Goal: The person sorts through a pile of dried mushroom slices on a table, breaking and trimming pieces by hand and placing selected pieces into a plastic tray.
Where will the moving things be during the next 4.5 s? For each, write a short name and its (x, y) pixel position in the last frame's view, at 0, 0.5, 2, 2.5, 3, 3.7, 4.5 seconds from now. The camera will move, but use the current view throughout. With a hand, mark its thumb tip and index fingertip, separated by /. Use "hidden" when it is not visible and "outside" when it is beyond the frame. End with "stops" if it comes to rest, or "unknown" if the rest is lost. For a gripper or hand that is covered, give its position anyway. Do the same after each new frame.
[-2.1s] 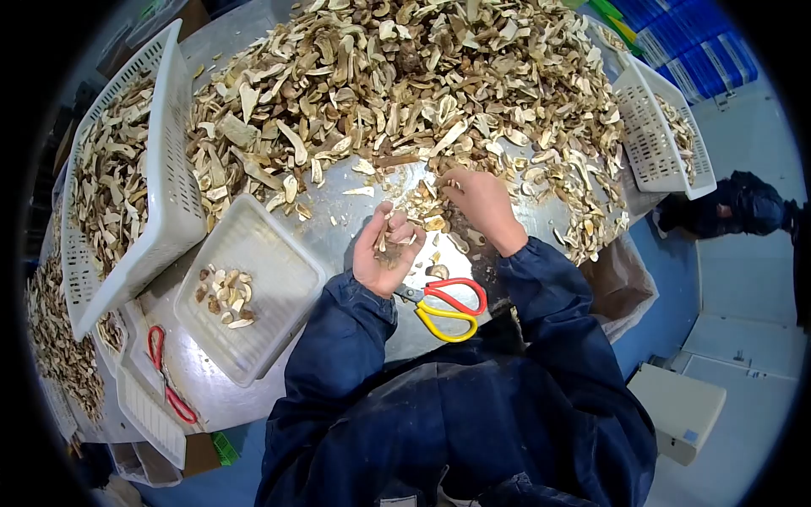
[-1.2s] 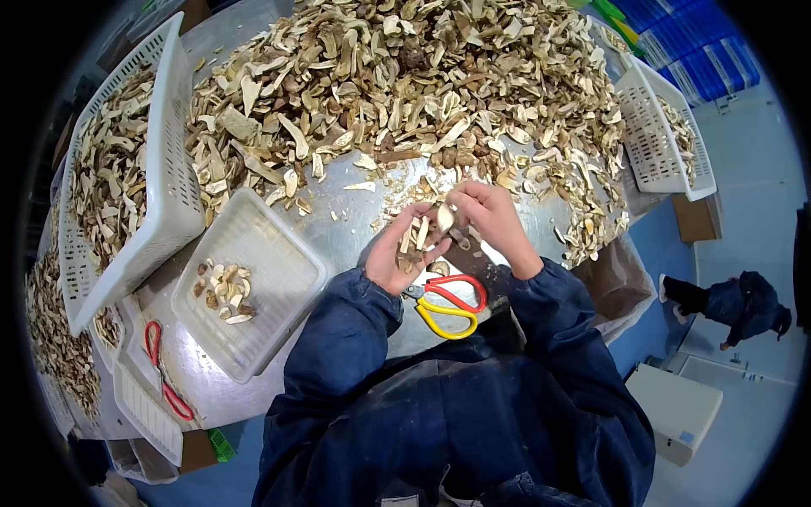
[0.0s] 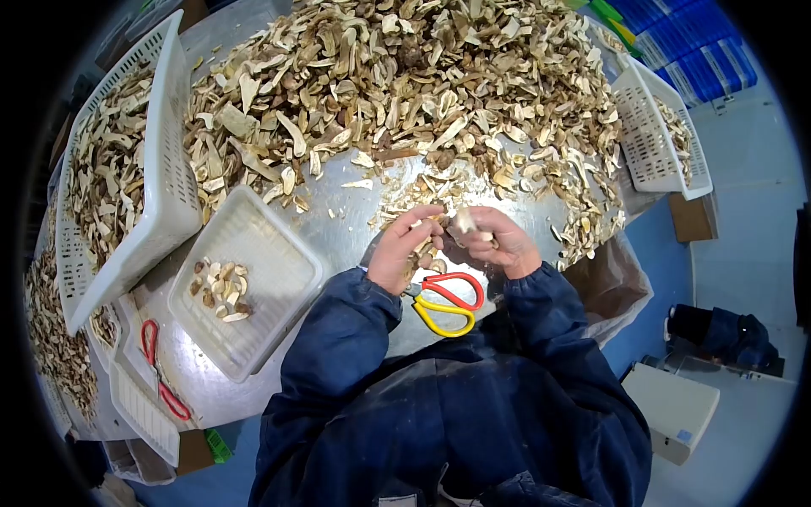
handful of small dried mushroom pieces: (423, 253) (424, 252) (394, 235) (394, 236) (207, 286) hidden hidden
handful of brown dried mushroom slices: hidden hidden (500, 190) (510, 186) (521, 182) (492, 173) (488, 180)
broad pale mushroom slice: (463, 219) (444, 232) hidden hidden hidden hidden hidden
left hand: (428, 223)/(438, 211) (434, 229)/(432, 228) (389, 212)/(395, 206) (387, 212)/(393, 205) (221, 272)/(212, 265) (405, 209)/(407, 183) (431, 153)/(430, 154)
right hand: (474, 215)/(460, 223) (454, 233)/(449, 240) (480, 164)/(477, 169) (461, 176)/(457, 177) (520, 165)/(510, 161) (486, 147)/(475, 154) (480, 149)/(471, 149)

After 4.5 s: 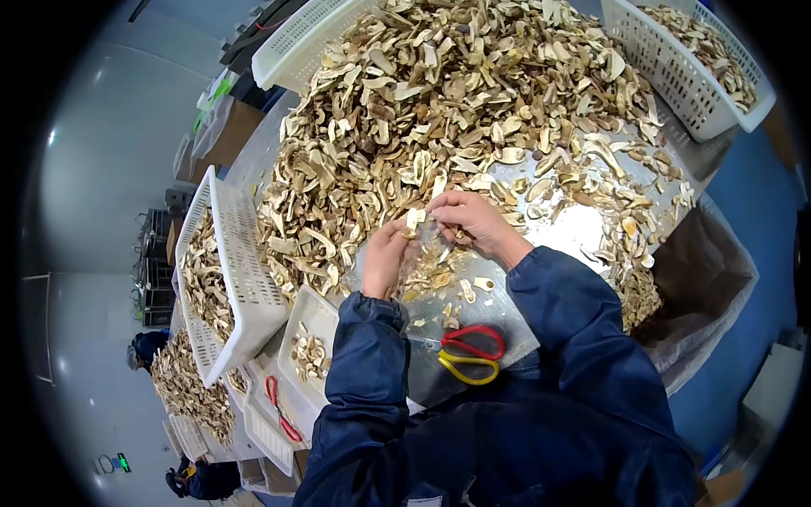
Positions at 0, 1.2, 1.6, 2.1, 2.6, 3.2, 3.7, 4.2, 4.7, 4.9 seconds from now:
handful of brown dried mushroom slices: (461, 236) (448, 253) (459, 217) (460, 219) (466, 210) (457, 242) (478, 203) (461, 236) (456, 233) (454, 234)
long cream mushroom slice: hidden hidden hidden hidden hidden hidden (406, 213) (423, 227) stops
left hand: (408, 229)/(412, 227) (401, 262)/(400, 247) (386, 251)/(382, 244) (397, 259)/(402, 244) (430, 246)/(424, 243) (426, 255)/(428, 266) (415, 225)/(407, 221) (423, 233)/(432, 238) (429, 233)/(430, 230) (427, 231)/(428, 231)
right hand: (438, 211)/(434, 213) (423, 237)/(423, 239) (447, 200)/(442, 207) (451, 191)/(442, 200) (459, 182)/(450, 189) (435, 224)/(432, 227) (468, 177)/(458, 172) (435, 215)/(430, 214) (433, 210)/(434, 214) (431, 209)/(432, 213)

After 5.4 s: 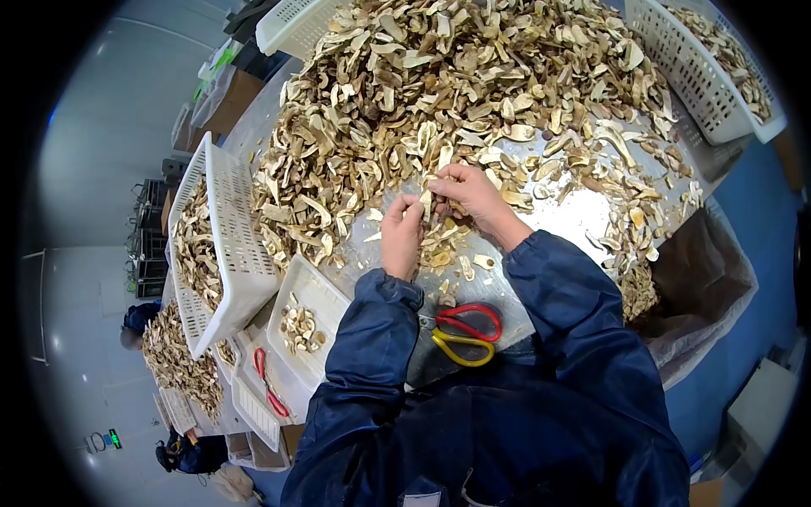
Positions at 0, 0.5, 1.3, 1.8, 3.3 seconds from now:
handful of brown dried mushroom slices: (455, 209) (458, 209) (486, 175) (481, 177) (297, 330)
small capped mushroom slice: hidden hidden (425, 198) (400, 218) hidden
left hand: (419, 201)/(423, 204) (430, 207)/(433, 211) (429, 205)/(428, 191) (391, 214)/(401, 201) (348, 253)/(375, 244)
right hand: (432, 181)/(435, 185) (434, 184)/(430, 180) (479, 143)/(470, 150) (474, 146)/(466, 152) (458, 194)/(457, 194)

